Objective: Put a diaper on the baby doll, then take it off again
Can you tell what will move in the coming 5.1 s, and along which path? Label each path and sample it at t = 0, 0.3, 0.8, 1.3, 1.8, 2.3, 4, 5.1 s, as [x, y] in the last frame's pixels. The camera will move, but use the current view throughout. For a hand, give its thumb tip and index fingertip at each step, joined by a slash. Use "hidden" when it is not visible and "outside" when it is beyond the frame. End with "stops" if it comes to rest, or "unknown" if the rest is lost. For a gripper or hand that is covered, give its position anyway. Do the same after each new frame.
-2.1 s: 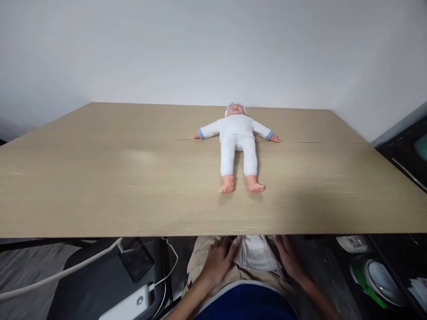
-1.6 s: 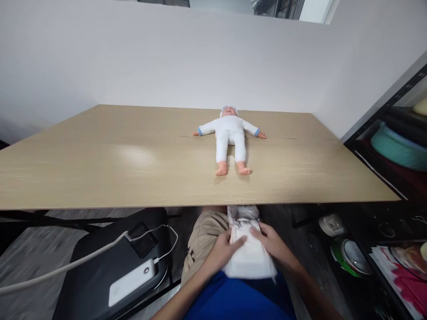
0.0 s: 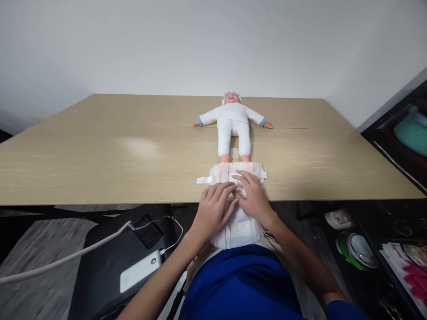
white disposable diaper: [236, 203] [238, 201] [238, 200] [237, 198] [233, 196] [239, 194] [231, 144] [231, 145]
left hand: [233, 201]/[236, 190] [238, 195]/[239, 186] [240, 196]/[239, 187] [223, 167]/[230, 162] [230, 161]/[248, 158] [245, 137]/[252, 132] [222, 146]/[225, 138] [219, 156]/[222, 153]
right hand: [236, 188]/[233, 177] [261, 178]/[263, 169] [271, 170]/[272, 173] [225, 191]/[225, 174] [223, 194]/[221, 177] [220, 179]/[224, 159] [254, 140]/[244, 139] [249, 155]/[241, 151]

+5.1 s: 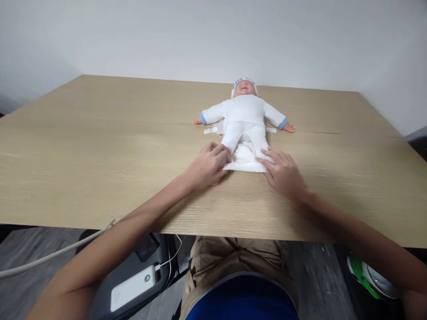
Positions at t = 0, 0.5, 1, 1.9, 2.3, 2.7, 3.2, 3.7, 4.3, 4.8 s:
white disposable diaper: [244, 156] [245, 126] [241, 124] [240, 130] [242, 139] [242, 140] [241, 137] [241, 137] [240, 132] [240, 137]
left hand: [228, 168]/[230, 165] [233, 109]/[229, 116] [235, 105]/[235, 111] [222, 118]/[226, 111] [262, 121]/[260, 120] [261, 131]/[259, 124] [260, 132]/[259, 122] [259, 131]/[258, 120] [218, 130]/[221, 120] [212, 140]/[205, 141]
right hand: [265, 168]/[255, 161] [260, 113]/[257, 118] [251, 109]/[250, 114] [264, 128]/[260, 118] [268, 138]/[272, 138] [263, 142]/[274, 148] [264, 118]/[275, 128] [256, 117]/[257, 122] [258, 130]/[251, 117] [225, 118]/[220, 112]

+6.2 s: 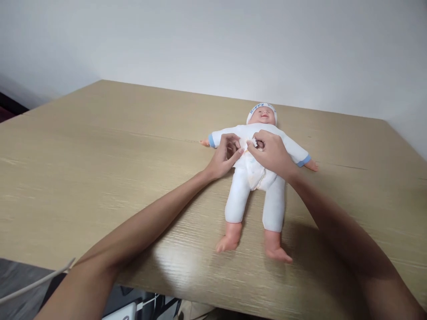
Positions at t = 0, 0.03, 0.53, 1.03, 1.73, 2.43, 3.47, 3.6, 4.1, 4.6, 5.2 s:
left hand: [244, 150]/[239, 141] [244, 150]/[240, 142] [243, 164]/[244, 162] [255, 189]/[241, 185] [252, 185]/[241, 185] [250, 188]/[238, 174] [257, 188]/[251, 183] [256, 185]/[253, 178] [256, 184]/[253, 182] unknown
right hand: [250, 143]/[261, 149] [250, 143]/[261, 149] [268, 159]/[267, 163] [266, 193]/[268, 190] [261, 191]/[268, 184] [268, 187]/[275, 188] [264, 190]/[266, 190] [264, 189]/[264, 186] [264, 187]/[267, 190] [273, 194]/[272, 186] [281, 149]/[283, 141]

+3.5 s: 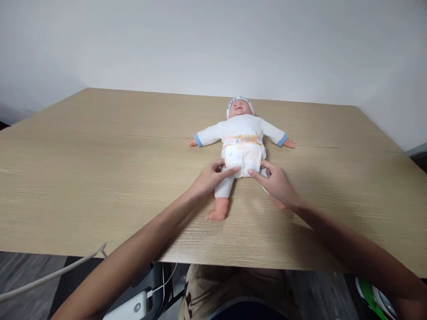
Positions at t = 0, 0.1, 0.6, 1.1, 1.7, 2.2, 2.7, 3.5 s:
baby doll in white outfit: [242, 143] [242, 143] [242, 143] [242, 143] [243, 145] [246, 151] outside outside
white disposable diaper: [242, 156] [243, 157] [242, 156] [243, 157] [244, 158] [248, 164] outside outside
right hand: [249, 171]/[252, 172] [249, 170]/[250, 170] [249, 168]/[253, 172] [257, 174]/[257, 169] [264, 138]/[266, 131] [266, 137]/[267, 133] [317, 292]/[288, 253] outside/[294, 319]

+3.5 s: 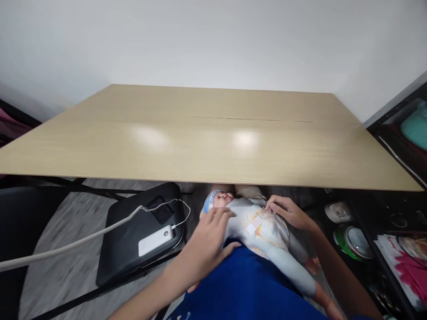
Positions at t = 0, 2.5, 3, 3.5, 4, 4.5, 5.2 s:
baby doll in white outfit: [262, 231] [249, 225] [244, 229] [244, 236] [248, 237] [245, 236] [253, 200]
white disposable diaper: [268, 231] hidden hidden hidden [245, 188] [245, 188] hidden
left hand: [239, 244]/[237, 223] [289, 233]/[285, 218] [286, 245]/[279, 229] [287, 258]/[282, 238] [282, 260]/[285, 239] [214, 249]/[207, 238] [208, 198]/[208, 184]

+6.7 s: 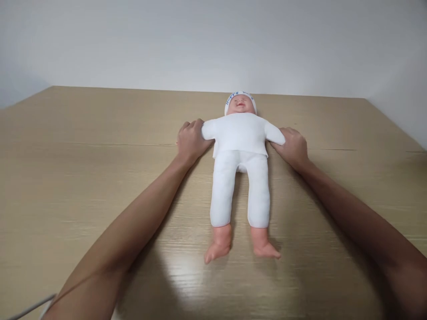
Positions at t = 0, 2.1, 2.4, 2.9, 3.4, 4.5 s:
baby doll in white outfit: [241, 153] [256, 167] [256, 167] [256, 167] [256, 167] [251, 161]
white disposable diaper: hidden outside outside outside outside [257, 293]
left hand: [212, 138]/[205, 130] outside unknown
right hand: [271, 139]/[274, 138] outside/[275, 309] unknown

